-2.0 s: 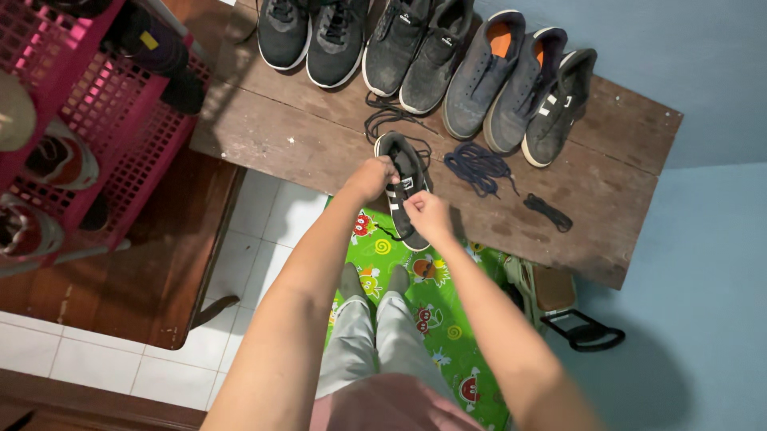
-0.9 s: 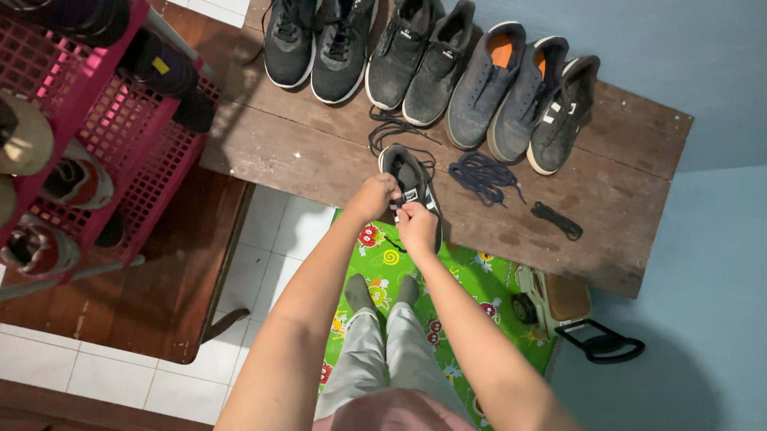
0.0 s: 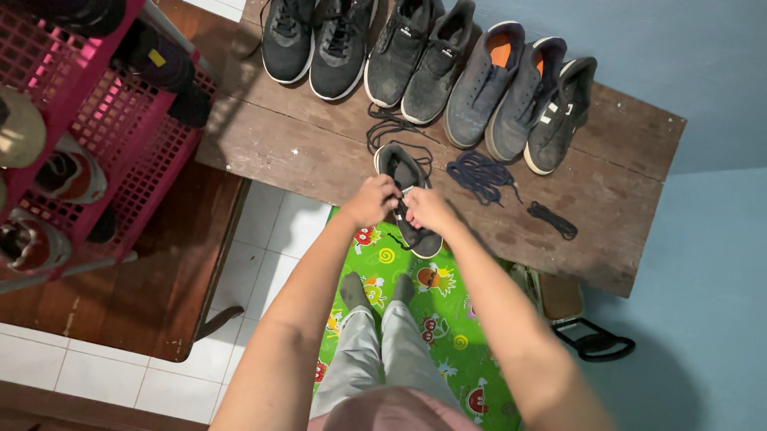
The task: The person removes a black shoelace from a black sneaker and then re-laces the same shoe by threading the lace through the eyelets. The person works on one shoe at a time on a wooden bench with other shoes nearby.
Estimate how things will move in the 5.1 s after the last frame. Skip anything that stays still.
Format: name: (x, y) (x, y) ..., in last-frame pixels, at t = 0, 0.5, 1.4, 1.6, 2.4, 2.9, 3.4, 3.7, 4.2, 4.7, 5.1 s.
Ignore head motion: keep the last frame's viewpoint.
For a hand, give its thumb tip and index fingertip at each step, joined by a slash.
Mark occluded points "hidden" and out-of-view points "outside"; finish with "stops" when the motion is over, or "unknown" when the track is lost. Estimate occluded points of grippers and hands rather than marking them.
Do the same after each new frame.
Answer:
black sneaker with white stripes: (409, 200) (410, 202) (412, 195) (412, 195) (412, 195) (412, 195) (412, 195) (418, 195) (420, 192) stops
black shoelace: (404, 212) (432, 172) (418, 206) (418, 206) (418, 206) (418, 206) (422, 211) stops
left hand: (393, 204)/(397, 197) (386, 207)/(393, 203) (367, 202)/(369, 182) (354, 192)/(355, 170) (342, 222)/(335, 194) (385, 279)/(374, 262) (412, 249)/(400, 244) (421, 234)/(402, 233) (413, 233)/(405, 224) (414, 230)/(406, 222) (420, 228)/(408, 221)
right hand: (407, 200)/(406, 206) (471, 128)/(468, 134) (455, 165)/(454, 139) (480, 169)/(476, 146) (567, 187)/(553, 157) (517, 195)/(506, 182) (441, 219)/(449, 207) (429, 226)/(441, 208) (438, 217)/(444, 207) (438, 219)/(442, 208) (426, 226)/(426, 215)

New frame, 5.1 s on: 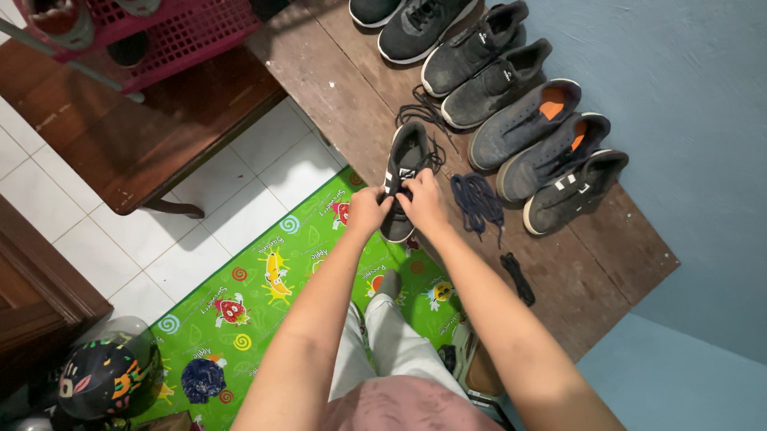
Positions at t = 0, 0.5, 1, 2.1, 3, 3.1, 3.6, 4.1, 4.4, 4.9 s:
black shoelace: (398, 200) (399, 198) (396, 200) (419, 193) (424, 176) (419, 172) (442, 180) (446, 196) (403, 192) (399, 195)
left hand: (391, 199)/(384, 188) (393, 198)/(386, 189) (391, 196)/(387, 192) (389, 196)/(383, 196) (391, 195)/(384, 173) (389, 198)/(389, 173) (383, 193)/(395, 179) (382, 198)/(393, 181) (385, 202)/(389, 183) (380, 197)/(382, 175)
right hand: (399, 197)/(405, 188) (403, 191)/(408, 187) (395, 203)/(399, 199) (438, 192)/(425, 197) (446, 158)/(437, 162) (429, 150)/(420, 153) (477, 140)/(467, 146) (505, 168)/(497, 170) (419, 177)/(413, 173) (408, 190)/(409, 185)

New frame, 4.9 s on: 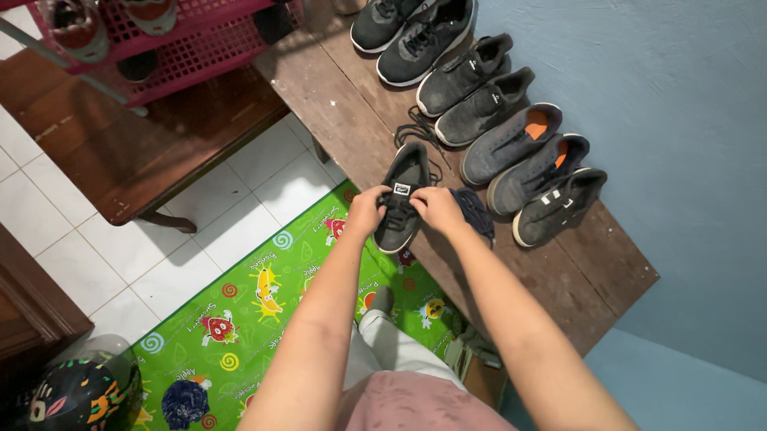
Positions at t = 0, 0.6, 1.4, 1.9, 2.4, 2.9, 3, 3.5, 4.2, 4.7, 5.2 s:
black shoelace: (399, 210) (397, 210) (396, 212) (393, 209) (390, 209) (395, 201) (399, 192) (405, 176) (417, 176) (397, 211) (392, 219)
left hand: (385, 208)/(388, 188) (385, 210)/(389, 188) (386, 212)/(389, 189) (385, 212)/(389, 190) (386, 213)/(389, 191) (386, 214)/(391, 192) (385, 213)/(391, 192) (384, 213)/(389, 191) (380, 214)/(388, 191) (377, 209)/(379, 182) (395, 229)/(388, 202)
right hand: (412, 202)/(413, 197) (407, 211)/(409, 206) (404, 209)/(407, 205) (398, 205)/(398, 198) (398, 208)/(399, 205) (399, 166)/(400, 167) (405, 145)/(403, 150) (412, 121)/(413, 118) (441, 112)/(443, 111) (410, 190)/(409, 184) (394, 208)/(393, 203)

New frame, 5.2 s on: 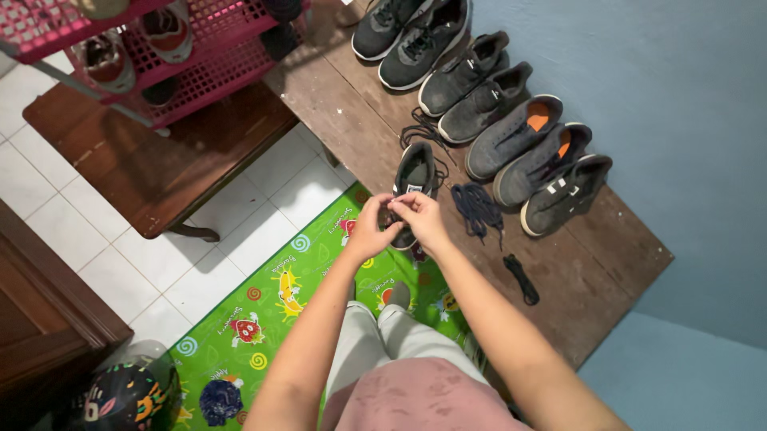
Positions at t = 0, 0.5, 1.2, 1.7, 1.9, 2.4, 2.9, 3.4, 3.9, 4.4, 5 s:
black shoelace: (395, 215) (387, 216) (396, 205) (397, 204) (398, 204) (394, 203) (423, 184) (444, 178) (409, 164) (403, 194) (395, 196)
left hand: (398, 225)/(389, 199) (383, 205)/(382, 203) (393, 192)/(391, 192) (395, 191)/(391, 192) (396, 192)/(392, 189) (396, 181)/(403, 167) (392, 185)/(398, 187) (392, 184)/(396, 187) (393, 186)/(408, 166) (407, 180)/(398, 180) (402, 170)/(396, 180)
right hand: (396, 205)/(396, 200) (398, 201)/(397, 195) (405, 193)/(407, 186) (404, 194)/(403, 187) (404, 194)/(402, 188) (404, 188)/(405, 188) (481, 155)/(474, 155) (506, 148)/(500, 150) (425, 111)/(423, 110) (442, 152)/(445, 146) (414, 209)/(414, 211)

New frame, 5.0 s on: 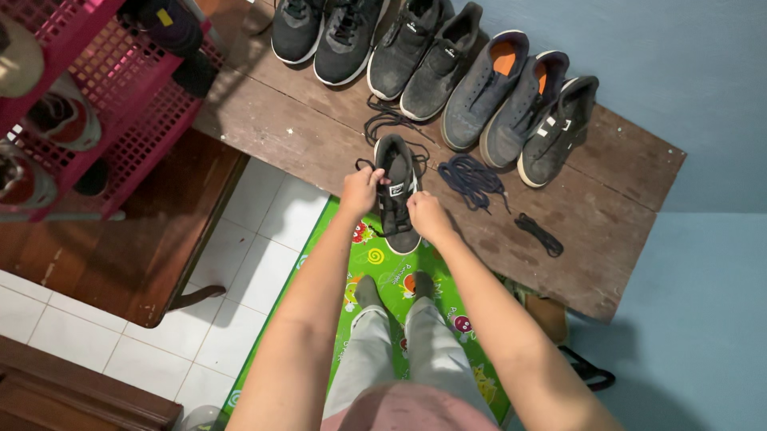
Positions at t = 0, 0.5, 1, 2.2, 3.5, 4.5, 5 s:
black sneaker with white stripes: (398, 194) (397, 195) (397, 193) (393, 198) (384, 203) (416, 372) (416, 372)
black shoelace: (385, 199) (383, 200) (390, 210) (384, 215) (331, 266) (385, 267) (344, 280)
left hand: (381, 169)/(379, 180) (374, 167)/(377, 180) (389, 205)/(386, 194) (376, 214)/(378, 200) (270, 283)/(270, 273) (316, 287)/(303, 270) (267, 261)/(241, 230)
right hand: (410, 203)/(411, 204) (404, 216)/(409, 206) (403, 216)/(408, 206) (405, 215)/(405, 206) (403, 235)/(384, 212) (399, 250)/(390, 242) (362, 278)/(361, 265)

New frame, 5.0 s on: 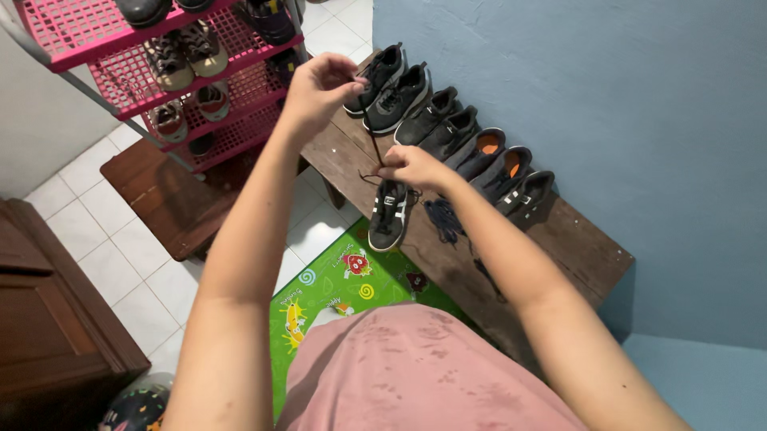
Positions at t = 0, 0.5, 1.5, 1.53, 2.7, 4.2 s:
black sneaker with white stripes: (389, 211) (389, 211) (410, 194) stops
black shoelace: (376, 146) (363, 146) (414, 240) (413, 242) (405, 211) (409, 210)
left hand: (361, 82)/(358, 66) (361, 65)/(361, 65) (395, 232)/(392, 235) (392, 232)/(389, 234) (404, 212)/(403, 209) (406, 213)/(406, 213)
right hand: (381, 174)/(382, 172) (382, 177)/(382, 145) (446, 224)/(442, 223) (445, 224)/(441, 223) (413, 215)/(413, 217) (419, 215)/(420, 203)

